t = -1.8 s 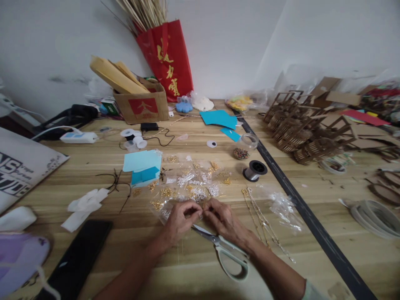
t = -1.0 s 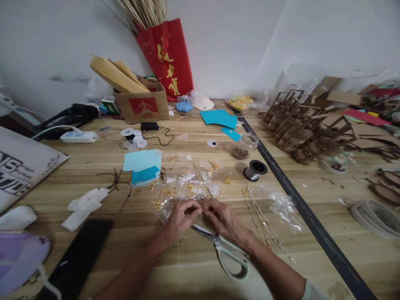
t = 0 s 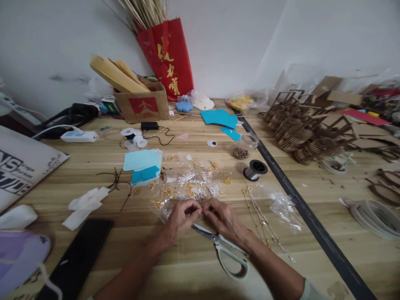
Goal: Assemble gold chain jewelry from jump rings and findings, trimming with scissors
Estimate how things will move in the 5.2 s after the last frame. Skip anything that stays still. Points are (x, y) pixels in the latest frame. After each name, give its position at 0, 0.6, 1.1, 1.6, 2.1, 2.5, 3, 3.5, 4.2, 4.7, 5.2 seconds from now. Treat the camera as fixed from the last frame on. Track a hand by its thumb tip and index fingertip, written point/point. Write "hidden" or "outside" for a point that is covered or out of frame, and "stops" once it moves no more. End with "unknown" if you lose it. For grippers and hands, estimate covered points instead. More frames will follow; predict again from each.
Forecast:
left hand: (200, 211)/(200, 216) (198, 206)/(196, 211) (193, 202)/(192, 206) (198, 203)/(197, 205) (198, 203)/(198, 205) (202, 212)/(200, 205) (200, 208)/(198, 206) (201, 207)/(199, 207) (202, 210)/(200, 216) (198, 213)/(198, 218) (201, 204)/(201, 207)
right hand: (205, 212)/(204, 215) (208, 209)/(207, 212) (210, 205)/(210, 211) (211, 206)/(209, 210) (210, 208)/(208, 211) (208, 211)/(205, 214) (210, 205)/(208, 210) (210, 204)/(209, 208) (210, 203)/(208, 208) (207, 209)/(207, 214) (211, 207)/(210, 211)

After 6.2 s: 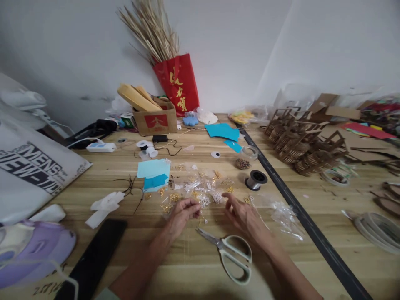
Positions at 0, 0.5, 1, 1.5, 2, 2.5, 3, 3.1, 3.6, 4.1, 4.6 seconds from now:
scissors with pale handles: (226, 247) (225, 248) (218, 232) (217, 205) (212, 209) (211, 208) (211, 209) (211, 209) (212, 209) (212, 210) (214, 207)
thin jewelry strand with gold rings: (202, 213) (197, 206) (190, 202) (188, 199) (190, 201) (195, 205) (195, 206) (195, 206) (195, 206) (194, 203) (192, 202)
left hand: (202, 207)/(199, 208) (193, 198)/(192, 197) (186, 194)/(186, 193) (185, 194)/(184, 193) (188, 196)/(188, 195) (195, 201)/(194, 200) (196, 202)/(195, 201) (196, 202)/(195, 201) (197, 202)/(197, 203) (195, 200)/(195, 201) (190, 197)/(191, 198)
right hand: (227, 210)/(221, 200) (230, 251)/(223, 245) (230, 240)/(213, 228) (220, 215)/(214, 196) (214, 218)/(208, 200) (214, 216)/(207, 200) (214, 215)/(207, 200) (214, 215)/(207, 201) (214, 215)/(207, 202) (213, 216)/(207, 203) (213, 215)/(211, 200)

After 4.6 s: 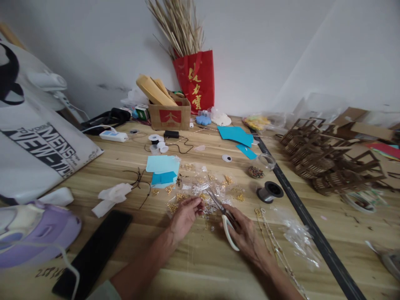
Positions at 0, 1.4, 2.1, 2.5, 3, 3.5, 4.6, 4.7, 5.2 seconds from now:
scissors with pale handles: (225, 215) (223, 232) (223, 232) (223, 231) (224, 232) (222, 261) (221, 265) stops
thin jewelry strand with gold rings: (203, 206) (204, 206) (203, 205) (204, 205) (203, 205) (204, 205) (216, 223) stops
left hand: (202, 201)/(201, 201) (203, 202)/(201, 200) (202, 201)/(200, 199) (203, 202)/(201, 200) (203, 201)/(201, 199) (202, 199)/(200, 200) (214, 217)/(209, 217) (211, 213)/(206, 212) (209, 210)/(206, 209)
right hand: (223, 223)/(221, 207) (221, 230)/(219, 239) (221, 230)/(221, 240) (221, 230)/(221, 241) (220, 236)/(221, 243) (232, 268)/(219, 261) (232, 221)/(229, 229) (239, 217)/(239, 227) (269, 204)/(267, 212)

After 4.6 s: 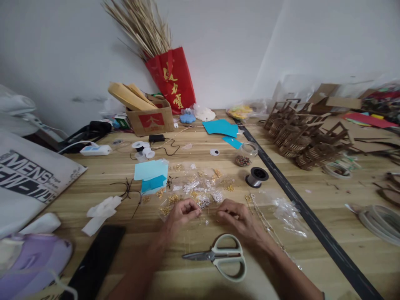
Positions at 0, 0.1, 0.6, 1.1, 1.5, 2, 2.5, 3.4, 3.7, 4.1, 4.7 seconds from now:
thin jewelry strand with gold rings: (206, 217) (206, 217) (206, 219) (207, 218) (208, 218) (210, 220) (221, 219) (210, 220) stops
left hand: (203, 213)/(199, 213) (200, 209)/(195, 210) (199, 207)/(196, 206) (202, 211)/(204, 211) (205, 216)/(205, 212) (207, 222)/(212, 220) (208, 223)/(208, 225) (205, 220)/(207, 221) (207, 220)/(207, 224) (205, 217)/(204, 219) (207, 216)/(205, 216)
right hand: (219, 213)/(219, 221) (225, 208)/(227, 217) (251, 190)/(250, 198) (250, 193)/(248, 198) (245, 194)/(245, 192) (245, 200)/(243, 199) (229, 213)/(228, 212) (212, 213)/(215, 219) (212, 212)/(215, 216) (210, 214)/(212, 217) (207, 218)/(210, 223)

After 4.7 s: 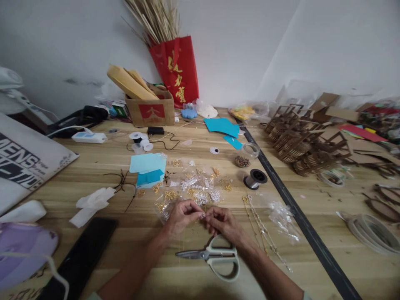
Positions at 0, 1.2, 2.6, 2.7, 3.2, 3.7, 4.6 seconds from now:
thin jewelry strand with gold rings: (205, 217) (207, 221) (216, 221) (216, 221) (206, 218) stops
left hand: (205, 215)/(202, 215) (208, 224)/(207, 219) (205, 216)/(201, 216) (205, 216)/(201, 216) (204, 213)/(202, 216) (205, 214)/(203, 217) (208, 216)/(205, 219)
right hand: (205, 217)/(207, 222) (207, 222)/(207, 227) (227, 214)/(228, 219) (222, 214)/(223, 219) (209, 215)/(209, 220) (209, 215)/(206, 222) (208, 218)/(208, 224)

